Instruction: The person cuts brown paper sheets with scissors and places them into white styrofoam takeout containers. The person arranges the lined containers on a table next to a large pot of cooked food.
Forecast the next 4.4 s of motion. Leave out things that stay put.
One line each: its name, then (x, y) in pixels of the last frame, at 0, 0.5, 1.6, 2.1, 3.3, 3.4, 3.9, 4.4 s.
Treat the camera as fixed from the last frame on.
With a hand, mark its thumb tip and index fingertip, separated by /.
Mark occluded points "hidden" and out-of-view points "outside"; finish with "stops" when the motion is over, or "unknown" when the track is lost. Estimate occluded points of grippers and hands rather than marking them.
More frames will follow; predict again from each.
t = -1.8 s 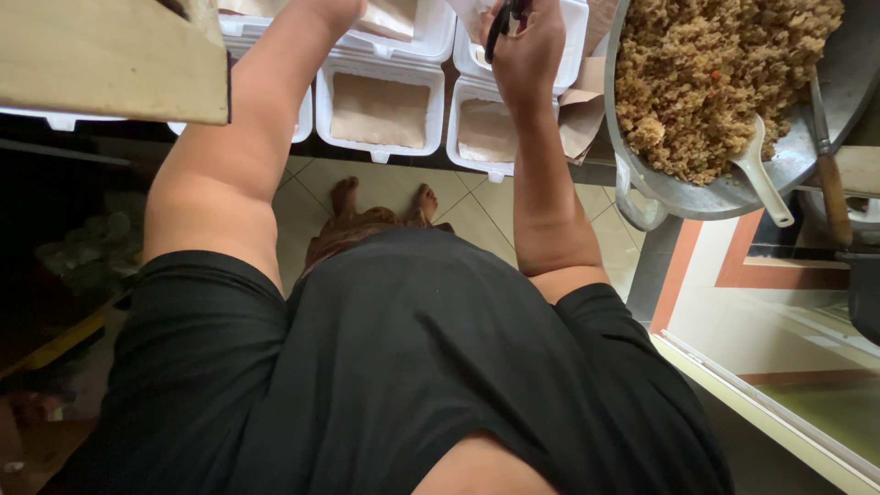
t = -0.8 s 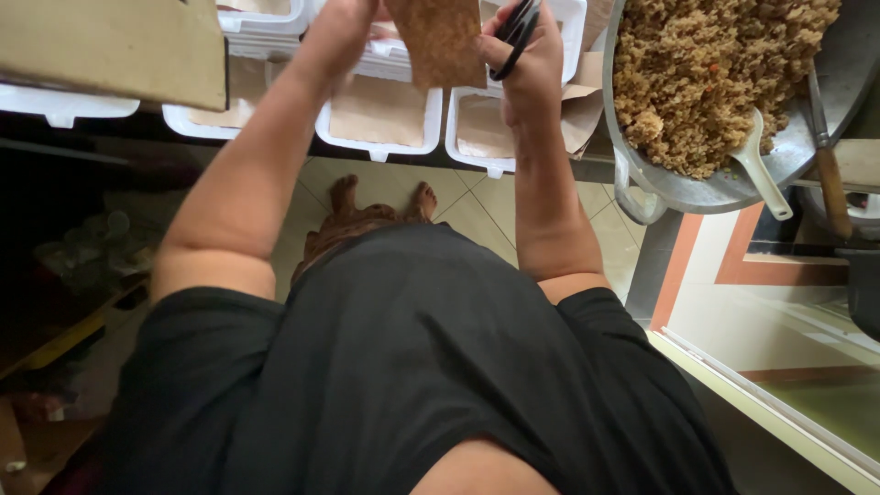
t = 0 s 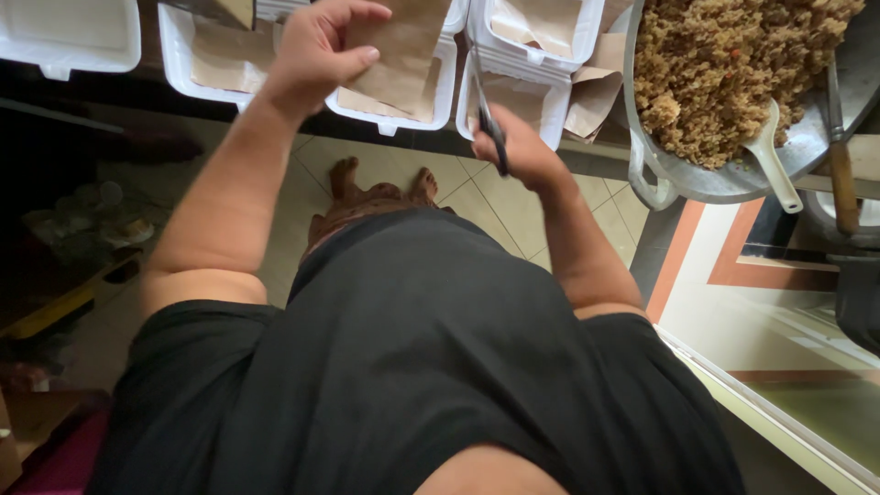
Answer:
black-handled scissors: (487, 121) (467, 148) (454, 157) (445, 155) (430, 140) (440, 136) (517, 82) (510, 38)
creased brown paper sheet: (401, 55) (417, 81) (423, 111) (422, 120) (408, 136) (406, 119) (305, 64) (274, 57)
left hand: (375, 58)/(386, 21) (393, 95)/(417, 61) (398, 123)/(436, 73) (398, 127)/(435, 79) (388, 132)/(422, 82) (384, 119)/(413, 65) (295, 58)/(284, 33) (266, 54)/(246, 14)
right hand: (473, 138)/(476, 131) (479, 188)/(473, 175) (473, 186)/(458, 183) (469, 181)/(442, 183) (453, 164)/(434, 178) (460, 160)/(442, 166) (487, 98)/(522, 110) (501, 45)/(530, 49)

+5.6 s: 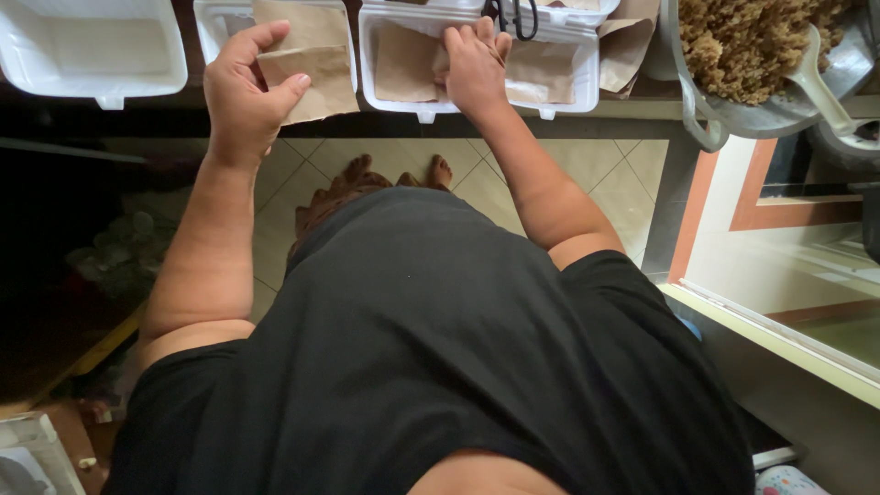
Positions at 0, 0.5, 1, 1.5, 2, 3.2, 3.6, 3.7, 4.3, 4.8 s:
creased brown paper sheet: (305, 62) (338, 60) (420, 90) (427, 105) (338, 68) (145, 129) (138, 121) (118, 122) (178, 109) (229, 83)
brown paper liner sheets: (410, 63) (430, 64) (587, 46) (545, 85) (442, 86) outside outside outside outside outside
left hand: (307, 77)/(288, 27) (337, 78)/(322, 26) (411, 95)/(410, 57) (418, 98)/(401, 53) (317, 68)/(314, 66) (115, 145)/(127, 132) (107, 139)/(120, 126) (86, 134)/(97, 120) (142, 118)/(160, 113) (188, 87)/(195, 85)
right hand: (447, 71)/(451, 50) (465, 61)/(461, 56) (566, 47)/(577, 36) (519, 67)/(531, 57) (469, 46)/(482, 35) outside outside outside outside outside

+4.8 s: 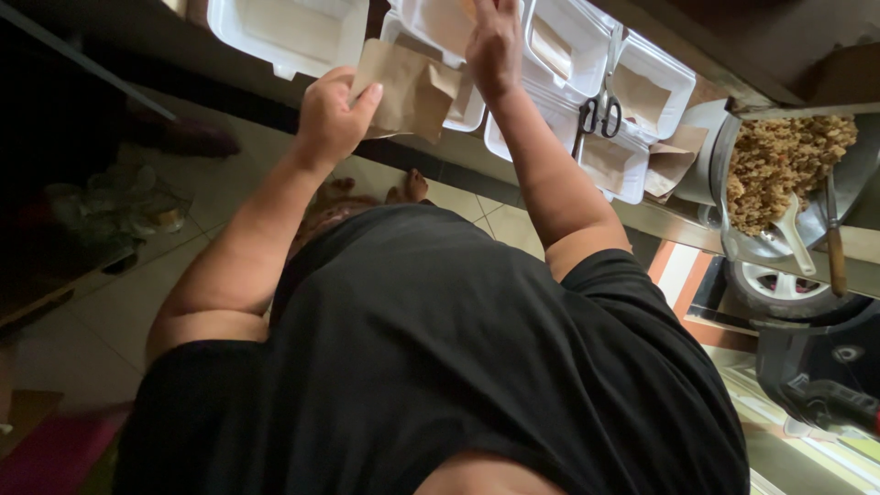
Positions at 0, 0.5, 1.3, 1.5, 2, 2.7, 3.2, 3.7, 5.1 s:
creased brown paper sheet: (407, 92) (314, 26) (422, 24) (378, 2) (349, 22) (417, 154) (423, 150) (423, 143) (418, 156)
brown paper liner sheets: (445, 22) (442, 76) (430, 90) (430, 90) (430, 90) (430, 90) (430, 90) (431, 78) (419, 78)
small brown paper piece: hidden hidden hidden (453, 5) (437, 15) outside stops
white styrofoam container: (437, 25) (437, 25) (437, 25) (437, 25) (437, 25) (454, 4) outside outside outside
left hand: (376, 84)/(376, 83) (283, 17)/(292, 18) outside outside (312, 26)/(325, 16) (391, 148)/(391, 147) (398, 142)/(401, 136) (401, 134)/(400, 130) (401, 146)/(397, 142)
right hand: (488, 20)/outside (448, 113)/(437, 97) (500, 11)/(449, 13) outside (461, 18)/(461, 35) (471, 64)/(467, 59) (465, 35)/(471, 23) (466, 90)/(479, 79) (450, 93)/(456, 87)

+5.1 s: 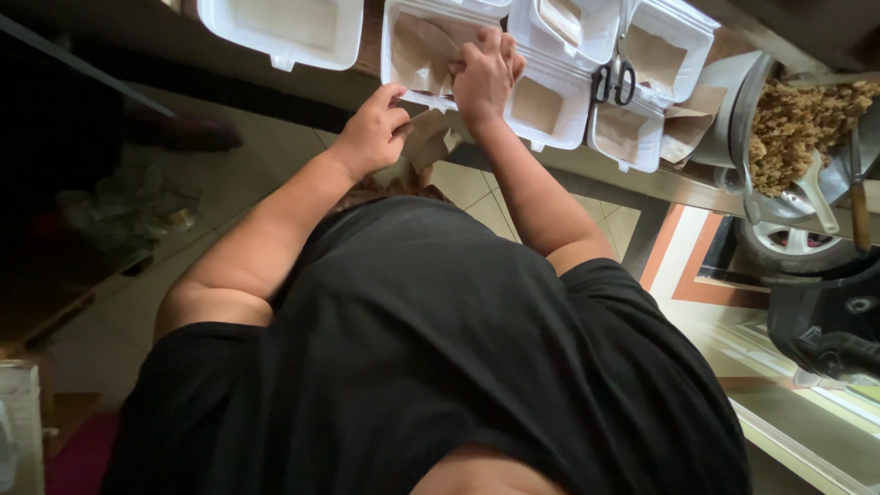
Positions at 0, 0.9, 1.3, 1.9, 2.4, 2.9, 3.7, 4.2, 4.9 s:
creased brown paper sheet: (429, 138) (438, 126) (444, 119) (442, 120) (436, 121) (438, 124) (437, 119) (391, 102) (372, 102)
brown paper liner sheets: (426, 55) outside outside outside outside outside outside outside outside
left hand: (411, 128)/(407, 124) (417, 118)/(414, 115) (422, 115)/(418, 114) (420, 118)/(418, 114) (416, 118)/(416, 113) (418, 116)/(416, 116) (410, 118)/(411, 111) (361, 110)/(356, 107) (345, 102)/(341, 100)

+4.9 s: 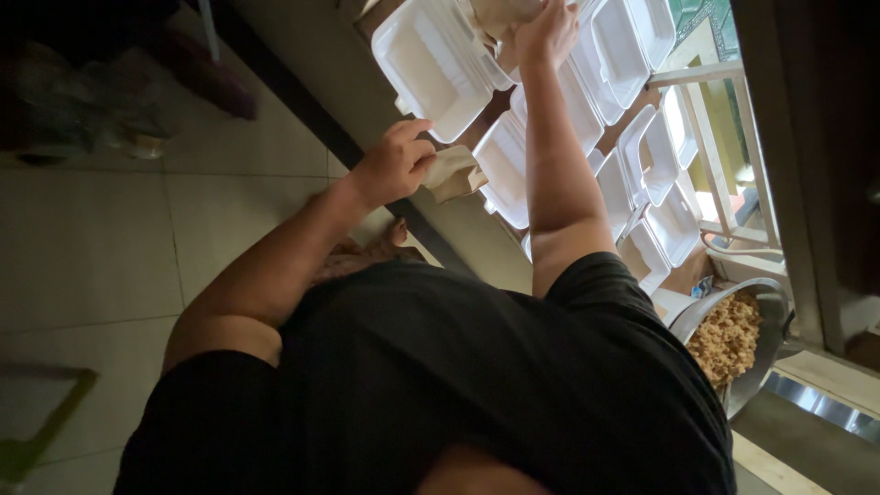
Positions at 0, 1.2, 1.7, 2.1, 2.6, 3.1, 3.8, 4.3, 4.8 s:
creased brown paper sheet: (454, 173) (452, 172) (454, 173) (459, 165) (497, 173) (571, 217) (587, 246) (579, 249) (571, 272)
brown paper liner sheets: (506, 16) (504, 18) (503, 19) (533, 34) (636, 179) (682, 328) (637, 304) (619, 280) (586, 277)
left hand: (433, 160)/(431, 157) (433, 154)/(431, 153) (437, 154)/(434, 152) (442, 148)/(435, 148) (475, 153)/(467, 153) (561, 203)/(554, 204) (580, 232)/(575, 228) (578, 243)/(571, 241) (581, 259)/(584, 265)
right hand: (518, 29)/(545, 7) (540, 24)/(541, 18) (538, 23)/(542, 17) (580, 22)/(583, 12) (665, 194)/(674, 181) (680, 348)/(691, 336) (628, 332)/(638, 322) (629, 314)/(633, 296) (597, 303)/(600, 289)

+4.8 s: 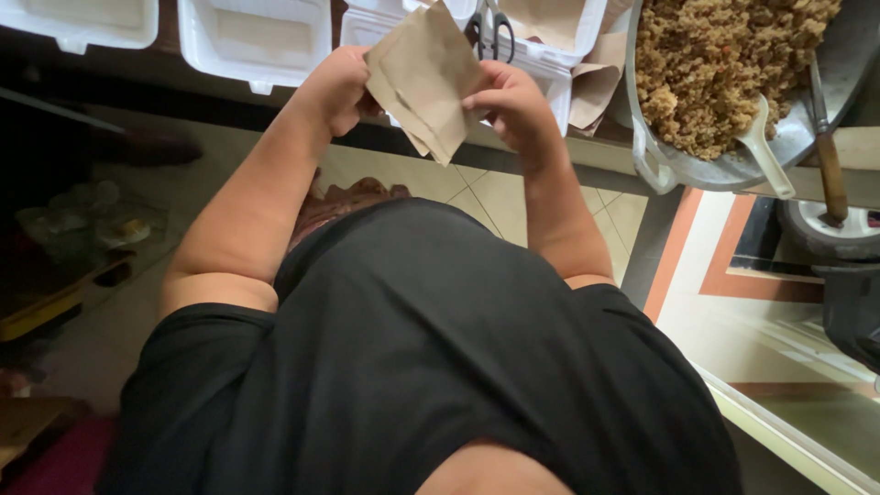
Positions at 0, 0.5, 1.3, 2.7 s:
black-handled scissors: (490, 28) (490, 28) (465, 50) (482, 160)
creased brown paper sheet: (401, 91) (421, 108) (421, 125) (354, 73)
brown paper liner sheets: (426, 83) (439, 105) (422, 119) (359, 71)
left hand: (390, 67)/(406, 70) (431, 98)/(428, 73) (419, 121)/(420, 91) (349, 79)/(357, 37)
right hand: (473, 101)/(466, 82) (457, 110)/(461, 82) (474, 39)/(500, 45) (484, 193)/(474, 162)

